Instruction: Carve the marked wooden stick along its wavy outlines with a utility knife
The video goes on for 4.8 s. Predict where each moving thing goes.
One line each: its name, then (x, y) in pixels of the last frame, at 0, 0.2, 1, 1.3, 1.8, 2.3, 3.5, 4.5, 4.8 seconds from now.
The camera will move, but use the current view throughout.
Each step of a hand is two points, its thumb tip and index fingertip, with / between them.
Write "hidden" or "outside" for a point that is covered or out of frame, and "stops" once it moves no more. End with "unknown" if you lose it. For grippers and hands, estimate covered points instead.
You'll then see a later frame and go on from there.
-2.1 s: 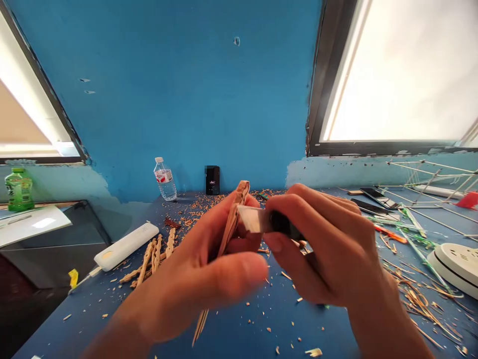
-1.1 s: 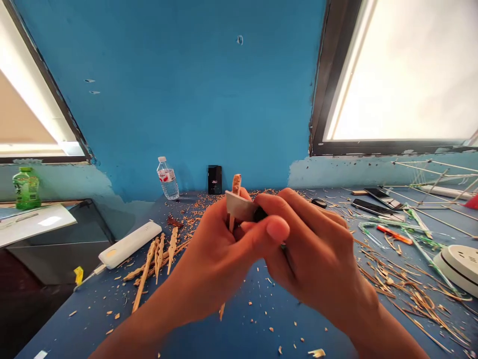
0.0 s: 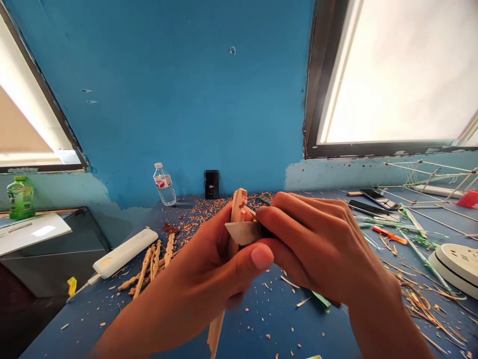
wooden stick with black wavy outlines: (232, 247) (233, 245) (226, 240) (214, 239) (223, 247) (239, 213) (236, 233) (231, 250) (222, 259)
green and black utility knife: (263, 231) (263, 227) (258, 212) (281, 207) (270, 222) (262, 224) (258, 224) (297, 206) (296, 214)
left hand: (261, 244)/(258, 250) (268, 231)/(256, 242) (268, 219)/(249, 231) (221, 203)/(232, 220) (261, 250)/(249, 240) (271, 239)/(253, 241) (279, 253)/(255, 241) (239, 216)/(237, 244) (240, 220)/(236, 257)
right hand: (253, 239)/(272, 240) (252, 233)/(276, 239) (252, 216)/(256, 223) (275, 201)/(266, 201) (268, 227)/(270, 234) (269, 206)/(273, 234) (265, 206)/(275, 235) (297, 168)/(284, 208) (293, 177)/(275, 208)

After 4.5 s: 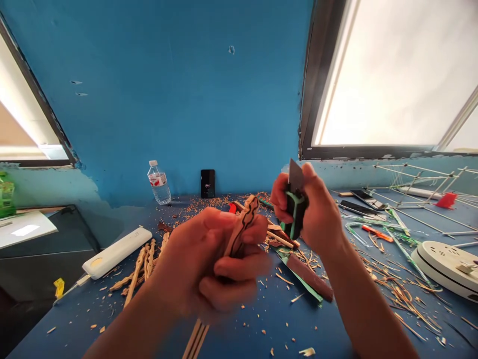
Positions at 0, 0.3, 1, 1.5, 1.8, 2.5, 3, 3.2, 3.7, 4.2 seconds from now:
wooden stick with black wavy outlines: (232, 246) (225, 255) (232, 260) (236, 262) (242, 260) (249, 247) (258, 226) (239, 241) (240, 237) (240, 225)
green and black utility knife: (295, 204) (295, 212) (314, 213) (322, 209) (323, 215) (323, 219) (323, 224) (305, 223) (279, 230) (302, 197)
left hand: (241, 213)/(238, 242) (242, 217)/(238, 253) (249, 213)/(262, 265) (250, 213)/(276, 263) (256, 211)/(271, 259) (248, 213)/(268, 252) (248, 230)/(256, 253) (267, 245)/(256, 254) (279, 238)/(250, 253) (289, 237)/(252, 239)
right hand: (296, 168)/(282, 206) (293, 177)/(273, 206) (266, 216)/(277, 228) (281, 205)/(285, 223) (269, 228)/(278, 225) (271, 224)/(274, 227) (270, 233)/(275, 232) (268, 216)/(286, 230) (269, 213)/(282, 231) (278, 188)/(298, 206)

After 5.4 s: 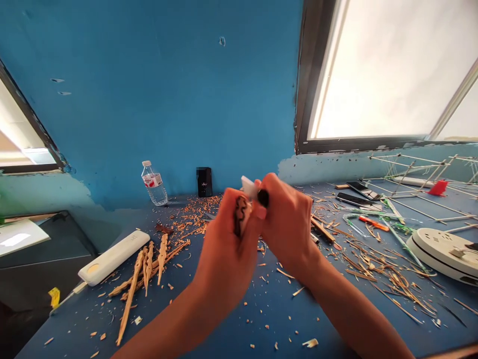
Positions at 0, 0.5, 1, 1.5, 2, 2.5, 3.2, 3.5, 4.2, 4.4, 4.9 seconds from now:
wooden stick with black wavy outlines: (241, 216) (234, 214) (241, 231) (242, 224) (245, 227) (241, 225) (239, 219) (241, 222) (237, 224) (236, 226) (239, 228)
green and black utility knife: (262, 197) (284, 208) (272, 228) (268, 226) (289, 207) (269, 231) (263, 227) (265, 230) (265, 229) (266, 229) (261, 223)
left hand: (262, 207)/(252, 220) (261, 212)/(257, 222) (283, 235)/(251, 244) (279, 232)/(246, 239) (289, 244)/(245, 246) (285, 243)/(243, 246) (277, 233)/(243, 243) (274, 236)/(239, 245) (276, 239)/(239, 245) (276, 238)/(235, 247) (273, 235)/(254, 246)
right hand: (260, 192)/(265, 204) (267, 205)/(282, 213) (269, 222)/(283, 228) (263, 219)/(279, 229) (273, 210)/(287, 216) (270, 220)/(283, 229) (264, 220)/(275, 229) (270, 227)/(274, 234) (265, 228)/(272, 236) (263, 228)/(274, 234) (262, 223)/(268, 230)

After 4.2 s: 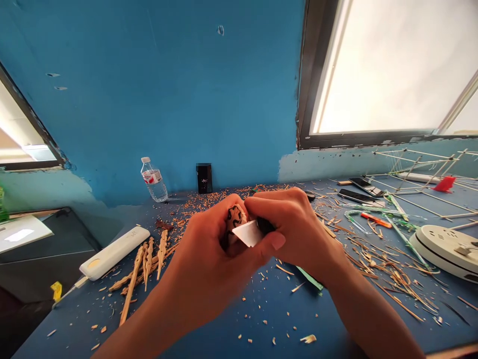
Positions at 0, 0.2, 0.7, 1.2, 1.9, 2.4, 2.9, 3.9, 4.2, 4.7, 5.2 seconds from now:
wooden stick with black wavy outlines: (233, 221) (233, 224) (236, 226) (237, 222) (238, 219) (239, 222) (237, 217) (230, 221) (236, 249) (216, 259) (217, 276)
green and black utility knife: (263, 226) (264, 227) (259, 220) (280, 217) (265, 226) (267, 229) (262, 224) (283, 193) (278, 206) (256, 272) (244, 289)
left hand: (274, 236)/(235, 243) (273, 236)/(231, 245) (271, 232)/(251, 243) (286, 243)/(249, 235) (275, 233)/(245, 241) (277, 235)/(243, 243) (266, 232)/(242, 241) (254, 216)/(239, 236) (240, 255)/(243, 248) (225, 283)/(234, 293) (224, 292)/(233, 298)
right hand: (263, 225)/(270, 233) (262, 225)/(272, 231) (260, 219)/(266, 227) (270, 219)/(284, 226) (263, 224)/(273, 230) (264, 221)/(277, 231) (262, 215)/(276, 228) (262, 196)/(280, 203) (267, 200)/(265, 198) (257, 269)/(265, 274) (237, 283)/(254, 283)

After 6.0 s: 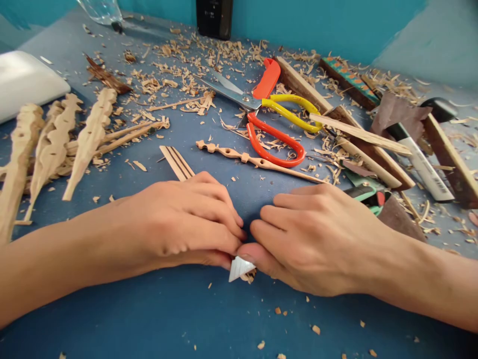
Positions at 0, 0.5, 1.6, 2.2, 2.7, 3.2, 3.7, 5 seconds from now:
wooden stick with black wavy outlines: (185, 175) (191, 173) (191, 167) (192, 167) (197, 219) hidden hidden hidden
green and black utility knife: (250, 263) (260, 258) (261, 261) (259, 258) (320, 244) hidden hidden hidden
left hand: (238, 256)/(242, 256) (240, 246)/(234, 250) (243, 238)/(245, 250) (244, 240)/(245, 251) (228, 247)/(249, 255) unknown
right hand: (242, 245)/(276, 246) (255, 242)/(287, 245) (255, 246)/(287, 247) (251, 242)/(282, 242) (292, 257)/(309, 242) unknown

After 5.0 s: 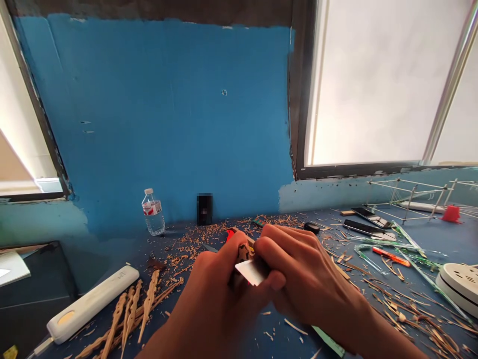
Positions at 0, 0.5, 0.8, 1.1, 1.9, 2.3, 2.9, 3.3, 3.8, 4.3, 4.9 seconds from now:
wooden stick with black wavy outlines: (242, 254) (234, 260) (242, 264) (248, 269) (247, 264) (246, 266) (251, 261) (251, 252) (252, 253) (249, 251) (257, 258)
green and black utility knife: (261, 266) (258, 250) (304, 251) (305, 248) (279, 268) (279, 276) (273, 273) (272, 262) (273, 259) (263, 245) (275, 226)
left hand: (276, 274)/(255, 281) (268, 262)/(247, 277) (268, 259)/(254, 283) (270, 271)/(261, 284) (287, 287)/(255, 290) (288, 282)/(256, 288) (278, 275)/(247, 287) (278, 267)/(250, 272) (277, 263)/(254, 278) (272, 253)/(252, 267) (281, 260)/(273, 275)
right hand: (258, 270)/(273, 277) (258, 242)/(263, 253) (264, 250)/(263, 245) (261, 249)/(264, 256) (262, 256)/(287, 276) (263, 275)/(282, 278) (258, 245)/(282, 273) (264, 241)/(275, 267) (263, 242)/(284, 263) (261, 245)/(279, 259) (257, 228)/(271, 236)

